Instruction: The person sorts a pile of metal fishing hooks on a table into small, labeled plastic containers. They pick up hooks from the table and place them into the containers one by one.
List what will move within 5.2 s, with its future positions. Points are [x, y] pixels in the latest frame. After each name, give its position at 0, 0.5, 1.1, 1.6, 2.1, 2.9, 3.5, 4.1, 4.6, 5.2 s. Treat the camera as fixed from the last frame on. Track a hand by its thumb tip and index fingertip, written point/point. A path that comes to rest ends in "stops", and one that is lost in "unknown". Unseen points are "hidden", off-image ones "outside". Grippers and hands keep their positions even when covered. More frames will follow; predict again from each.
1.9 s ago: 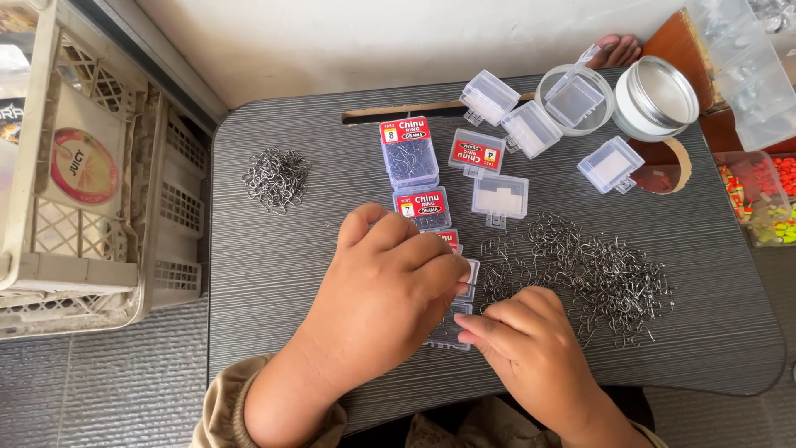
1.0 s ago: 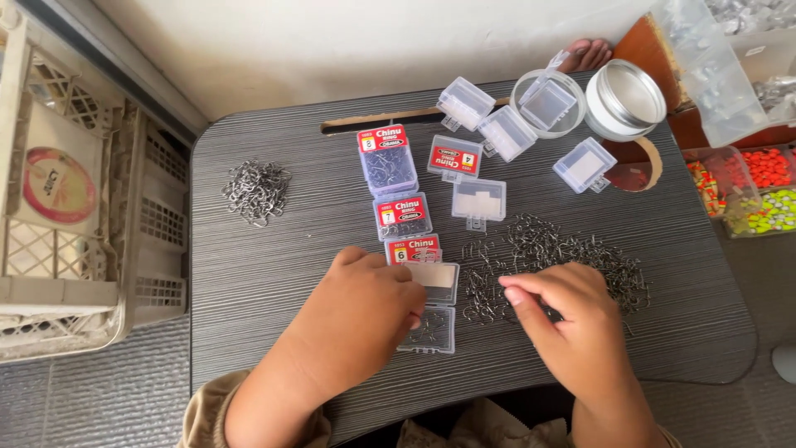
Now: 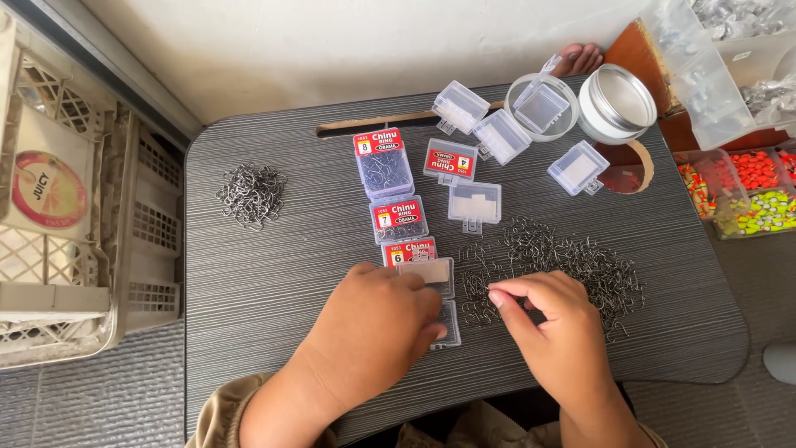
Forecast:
small tangle of metal fishing hooks: hidden hidden hidden hidden [490, 292] [478, 281] [471, 278] [486, 291] [479, 276] [490, 290]
left hand: [441, 334]/[420, 320] [477, 312]/[468, 295] [429, 333]/[417, 333] [438, 325]/[418, 323] [479, 305]/[483, 281] [465, 281]/[467, 280] [460, 278]/[462, 272] [473, 291]/[475, 292] [467, 277]/[465, 278] [477, 289]/[476, 292]
right hand: [495, 295]/[493, 289] [494, 313]/[485, 308] [497, 287]/[493, 276] [481, 295]/[488, 291] [500, 298]/[505, 297] [517, 288]/[513, 282] [472, 332]/[456, 324] [490, 299]/[493, 296] [503, 288]/[492, 281] [488, 291]/[498, 295]

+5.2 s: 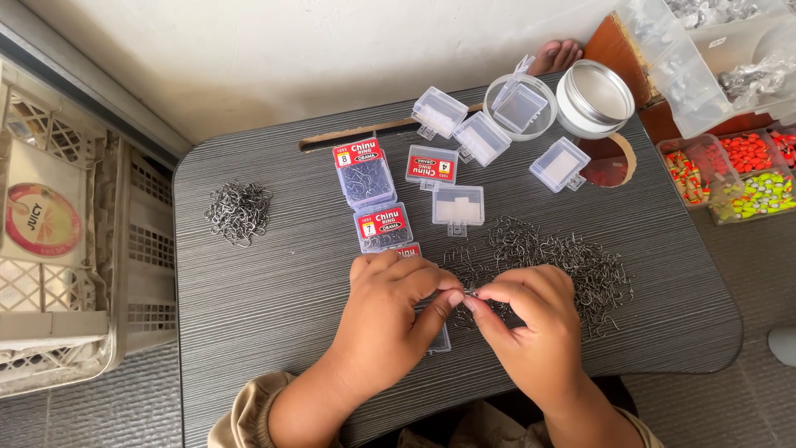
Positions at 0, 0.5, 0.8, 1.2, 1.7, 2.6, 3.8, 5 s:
small tangle of metal fishing hooks: [470, 292] [455, 277] [440, 263] [460, 293] [458, 297] [449, 294] hidden hidden
left hand: [456, 292]/[457, 296] [440, 279]/[441, 280] [425, 268]/[427, 267] [448, 291]/[449, 290] [443, 292]/[442, 290] [439, 293]/[440, 289] [417, 267]/[413, 260] [422, 274]/[420, 269]
right hand: [470, 294]/[479, 297] [475, 297]/[480, 301] [429, 351]/[440, 344] [479, 305]/[480, 291] [477, 303]/[477, 303] [467, 305]/[469, 289] [502, 292]/[496, 292] [479, 294]/[478, 288]

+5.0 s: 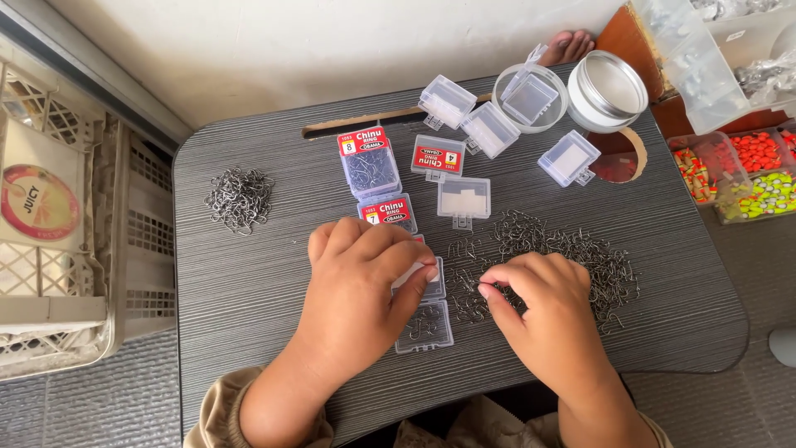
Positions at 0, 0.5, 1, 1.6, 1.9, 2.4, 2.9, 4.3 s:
left hand: [430, 267]/[428, 262] [467, 302]/[466, 282] [460, 293]/[460, 290] [418, 309]/[424, 319] [427, 316]/[421, 302] [466, 302]/[459, 294] [427, 296]/[418, 291] [452, 294]/[443, 286]
right hand: [486, 289]/[485, 283] [490, 293]/[490, 291] [491, 291]/[494, 291] [491, 289]/[495, 291] [499, 288]/[503, 285] [477, 302]/[483, 305] [488, 284]/[490, 281] [478, 296]/[480, 298]

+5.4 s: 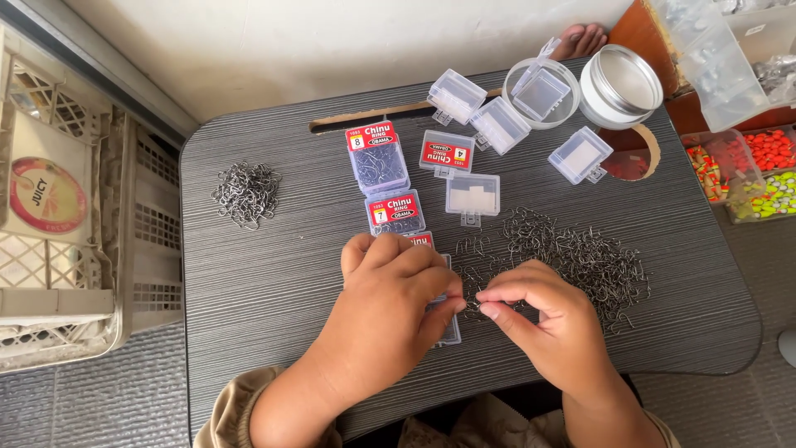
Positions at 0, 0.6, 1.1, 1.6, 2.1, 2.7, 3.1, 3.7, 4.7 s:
small tangle of metal fishing hooks: hidden hidden hidden hidden hidden hidden [490, 290] [493, 296] [434, 261]
left hand: [462, 302]/[456, 297] [431, 288]/[415, 289] [454, 302]/[448, 292] [405, 251]/[403, 244] [409, 248]/[405, 243] [423, 257]/[421, 253] [459, 290]/[453, 277] [480, 301]/[480, 285] [425, 262]/[425, 262]
right hand: [482, 304]/[481, 301] [471, 319]/[461, 311] [473, 310]/[476, 294] [459, 331]/[462, 332] [503, 305]/[496, 298] [481, 303]/[485, 304] [502, 291]/[503, 289] [510, 294]/[506, 294] [463, 318]/[464, 313]

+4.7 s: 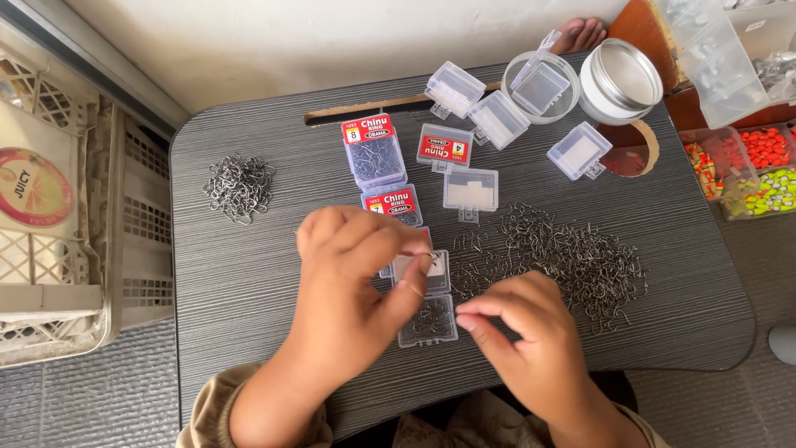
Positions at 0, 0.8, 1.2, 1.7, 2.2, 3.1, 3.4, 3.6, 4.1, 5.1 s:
small tangle of metal fishing hooks: [434, 258] [477, 297] [473, 295] [419, 246] [477, 303] hidden hidden hidden hidden hidden
left hand: [425, 259]/[425, 259] [472, 301]/[471, 294] [461, 298]/[461, 298] [409, 249]/[409, 247] [463, 303]/[464, 298] [422, 258]/[416, 257] [421, 262]/[419, 258] [423, 265]/[418, 263] [422, 257]/[420, 256] [447, 322]/[443, 317]
right hand: [461, 315]/[463, 311] [485, 301]/[485, 299] [482, 299]/[485, 300] [460, 318]/[448, 313] [476, 318]/[491, 313] [442, 355]/[442, 331] [532, 302]/[526, 285] [532, 306]/[527, 294] [498, 303]/[501, 301] [492, 272]/[489, 269]

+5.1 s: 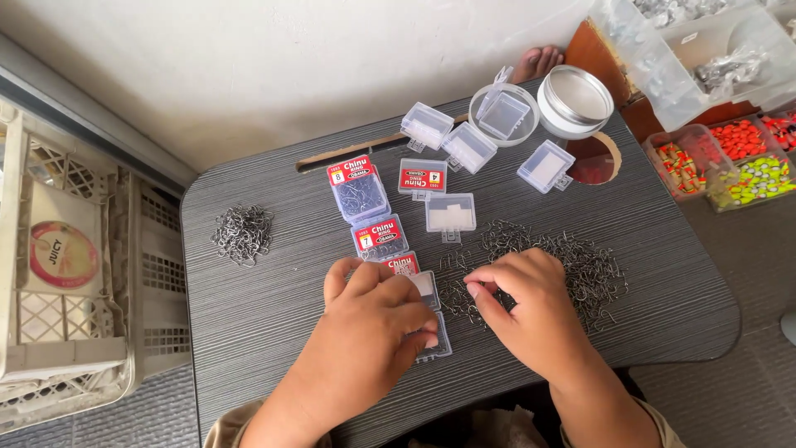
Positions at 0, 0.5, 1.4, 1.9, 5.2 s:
left hand: [433, 336]/[429, 332] [435, 327]/[431, 317] [442, 302]/[442, 287] [454, 308]/[450, 299] [445, 270]/[426, 251]
right hand: [473, 286]/[470, 284] [456, 311]/[459, 298] [469, 293]/[469, 297] [465, 309]/[464, 309] [440, 241]/[436, 250]

